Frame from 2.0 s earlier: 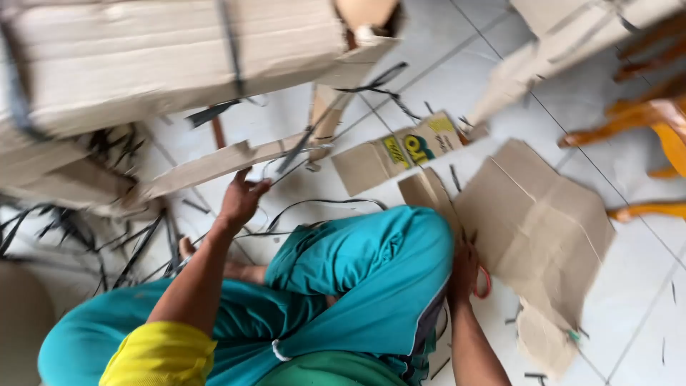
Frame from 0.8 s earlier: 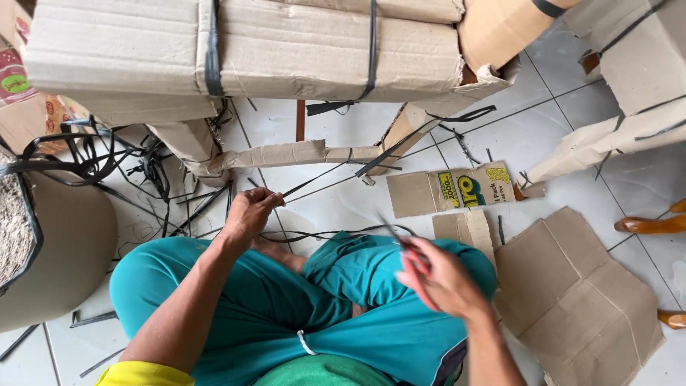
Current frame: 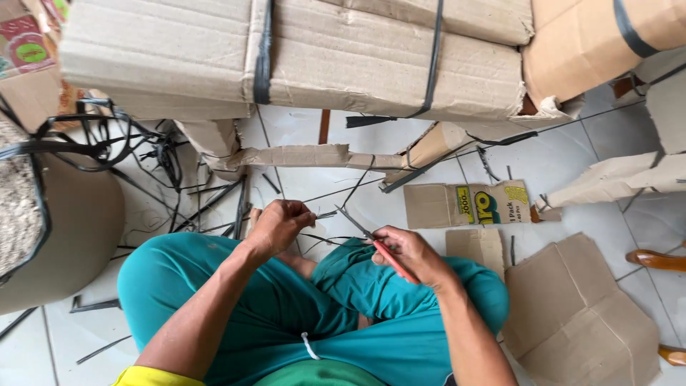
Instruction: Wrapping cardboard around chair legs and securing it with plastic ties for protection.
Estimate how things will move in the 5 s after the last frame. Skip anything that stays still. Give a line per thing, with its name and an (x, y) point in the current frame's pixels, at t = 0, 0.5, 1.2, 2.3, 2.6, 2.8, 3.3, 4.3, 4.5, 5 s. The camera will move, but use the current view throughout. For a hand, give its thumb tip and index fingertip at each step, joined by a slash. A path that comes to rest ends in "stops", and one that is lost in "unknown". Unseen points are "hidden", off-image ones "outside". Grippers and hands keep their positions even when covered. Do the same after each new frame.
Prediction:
red-handled scissors: (382, 249) (372, 234) (492, 272) (499, 282) stops
long black plastic tie: (311, 223) (312, 232) (293, 220) (340, 226) (331, 223) (306, 209) (291, 196) (289, 203) (291, 203) (282, 202)
narrow folded cardboard strip: (296, 155) (296, 155) (296, 155) (302, 154) (305, 151) (305, 155) (305, 153) (301, 170) (300, 170) (297, 159)
left hand: (312, 217)/(313, 225) (307, 230)/(305, 238) (300, 196)/(301, 201) (275, 155)/(282, 134) (280, 163)/(280, 154) (279, 165)/(279, 153) (289, 141)/(285, 147) (279, 182)/(280, 184) (278, 180)/(289, 204) (282, 165)/(292, 180)
right hand: (376, 255)/(373, 240) (360, 241)/(361, 228) (505, 272)/(494, 280) (348, 226)/(338, 228) (335, 231)/(327, 234) (309, 205)/(300, 209) (290, 166)/(297, 174) (290, 203)/(277, 198) (299, 203)/(288, 207) (293, 193)/(293, 181)

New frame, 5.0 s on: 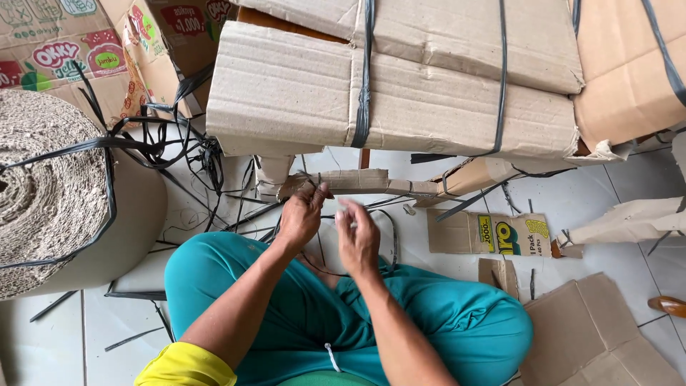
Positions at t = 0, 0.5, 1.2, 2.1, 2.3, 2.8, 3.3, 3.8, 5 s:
long black plastic tie: (324, 220) (320, 210) (314, 223) (313, 229) (312, 220) (314, 232) (316, 209) (320, 209) (311, 210)
left hand: (325, 185)/(331, 199) (314, 199)/(313, 201) (306, 176)/(311, 200) (312, 194)/(320, 202) (313, 195)/(322, 204) (313, 194)/(321, 205) (320, 209)/(317, 215) (309, 218)/(304, 232) (308, 196)/(315, 203)
right hand: (339, 212)/(338, 201) (344, 177)/(337, 186) (367, 178)/(361, 186) (338, 185)/(345, 183) (308, 164)/(313, 169) (314, 272)/(306, 278) (315, 192)/(313, 202) (331, 180)/(329, 187) (324, 203)/(312, 196)

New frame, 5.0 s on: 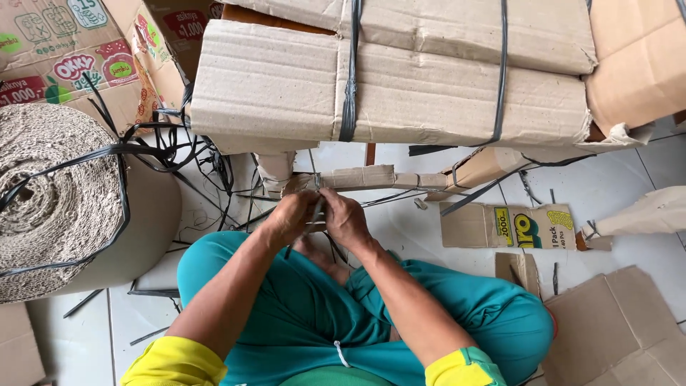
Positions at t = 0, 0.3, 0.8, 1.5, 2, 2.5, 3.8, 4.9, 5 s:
long black plastic tie: (318, 208) (322, 199) (315, 195) (318, 206) (315, 206) (315, 202) (332, 203) (321, 204) (330, 205)
left hand: (315, 193)/(323, 200) (314, 180)/(314, 186) (322, 156)/(309, 175) (309, 193)/(308, 199) (319, 190)/(321, 201) (309, 190)/(312, 190) (321, 149)/(336, 163) (320, 148)/(315, 160) (335, 150)/(334, 174)
right hand: (330, 201)/(317, 194) (333, 192)/(324, 192) (321, 202)/(315, 202) (320, 215)/(311, 199) (319, 212)/(313, 195) (329, 209)/(314, 202) (352, 189)/(342, 195) (330, 213)/(321, 221) (337, 213)/(330, 219)

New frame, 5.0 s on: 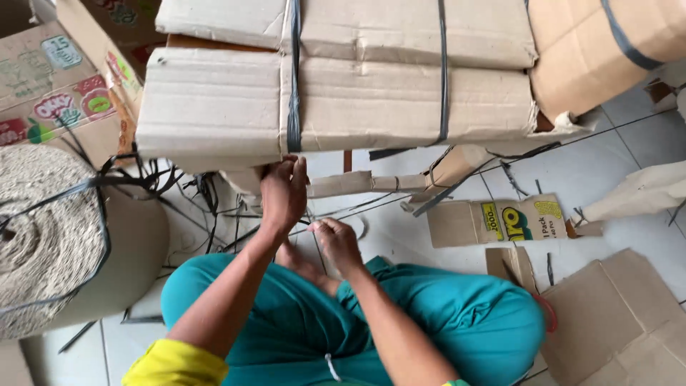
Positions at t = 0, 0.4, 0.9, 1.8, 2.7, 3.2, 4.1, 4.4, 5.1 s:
long black plastic tie: (308, 219) (314, 228) (321, 227) (308, 213) (313, 215) (314, 213) (325, 213) (318, 218) (302, 218)
left hand: (304, 164)/(307, 187) (266, 233)/(269, 261) (276, 236)/(253, 218) (290, 207)/(300, 206) (302, 177)/(312, 179) (313, 180)/(315, 175) (321, 207)/(319, 209) (317, 225)/(313, 227) (307, 220)/(318, 235)
right hand: (316, 226)/(310, 232) (343, 254)/(339, 261) (376, 270)/(373, 266) (321, 222)/(306, 216) (313, 230)/(303, 229) (320, 206)/(319, 213) (338, 232)/(331, 244) (335, 220)/(327, 223) (309, 214)/(292, 210)

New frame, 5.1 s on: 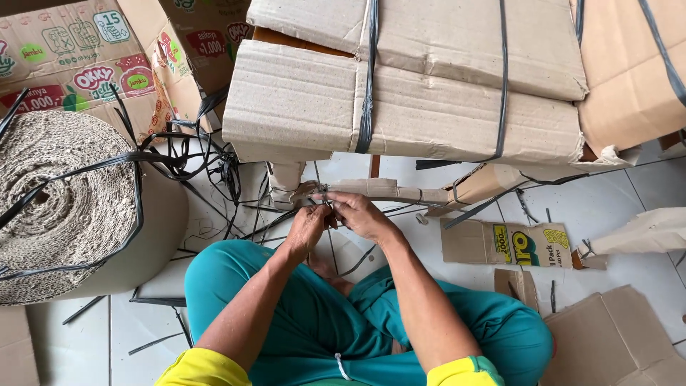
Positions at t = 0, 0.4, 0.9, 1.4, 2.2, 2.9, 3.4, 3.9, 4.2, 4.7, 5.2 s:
red-handled scissors: (521, 299) (521, 299) (521, 299) (521, 299) (521, 299) (521, 299) (542, 325) (564, 342) (592, 334) (362, 335) (362, 339)
long black plastic tie: (328, 206) (331, 201) (330, 198) (333, 194) (307, 204) (370, 222) (382, 236) (384, 245) stops
left hand: (331, 209)/(339, 225) (329, 206)/(337, 220) (318, 219)/(318, 221) (333, 205)/(327, 215) (296, 209)/(300, 218) (319, 211)/(319, 219) (320, 214)/(319, 220) (324, 215)/(323, 220) (328, 215)/(329, 221) (321, 212)/(322, 216) (325, 211)/(327, 217)
right hand: (336, 203)/(320, 196) (337, 195)/(340, 203) (356, 154)/(356, 158) (339, 139)/(336, 145) (330, 185)/(334, 191) (505, 299)/(507, 293) (534, 349)/(558, 331) (573, 351)/(570, 341) (597, 351)/(585, 323) (364, 305)/(355, 303) (364, 347)/(360, 318)

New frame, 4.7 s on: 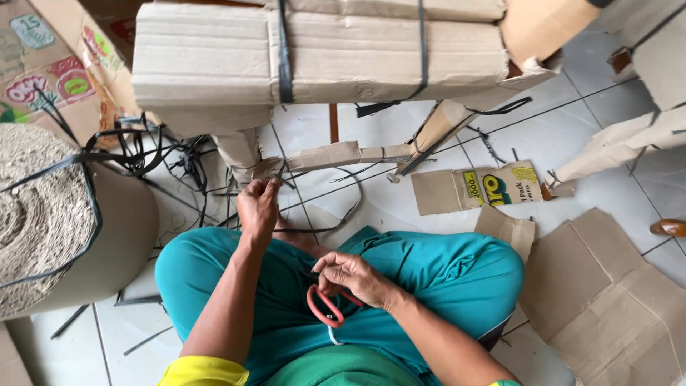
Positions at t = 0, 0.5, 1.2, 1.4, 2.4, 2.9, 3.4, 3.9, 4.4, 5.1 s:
red-handled scissors: (330, 294) (327, 295) (360, 260) (361, 237) (322, 216) (297, 197) (404, 215) (537, 270) (537, 297) (537, 297)
long black plastic tie: (348, 209) (349, 212) (341, 216) (334, 223) (343, 199) (347, 191) (360, 216) stops
cardboard-wrapped wooden chair: (354, 45) (354, 45) (354, 45) (354, 45) (354, 45) (354, 45) (354, 45) (354, 45) (354, 45) (349, 15)
left hand: (275, 184)/(278, 188) (278, 181)/(281, 187) (279, 180)/(283, 190) (284, 184)/(291, 191) (279, 185)/(286, 194) (277, 186)/(285, 196) (252, 173)/(219, 160) (250, 158)/(223, 133) (208, 117)/(149, 97) (209, 44)/(123, 35)
right hand: (327, 265)/(320, 265) (329, 302)/(325, 277) (355, 280)/(346, 271) (353, 256)/(356, 261) (325, 215)/(316, 217) (300, 186)/(294, 207) (389, 220)/(391, 204) (519, 270)/(528, 274) (539, 223)/(547, 214) (501, 96)/(480, 80)

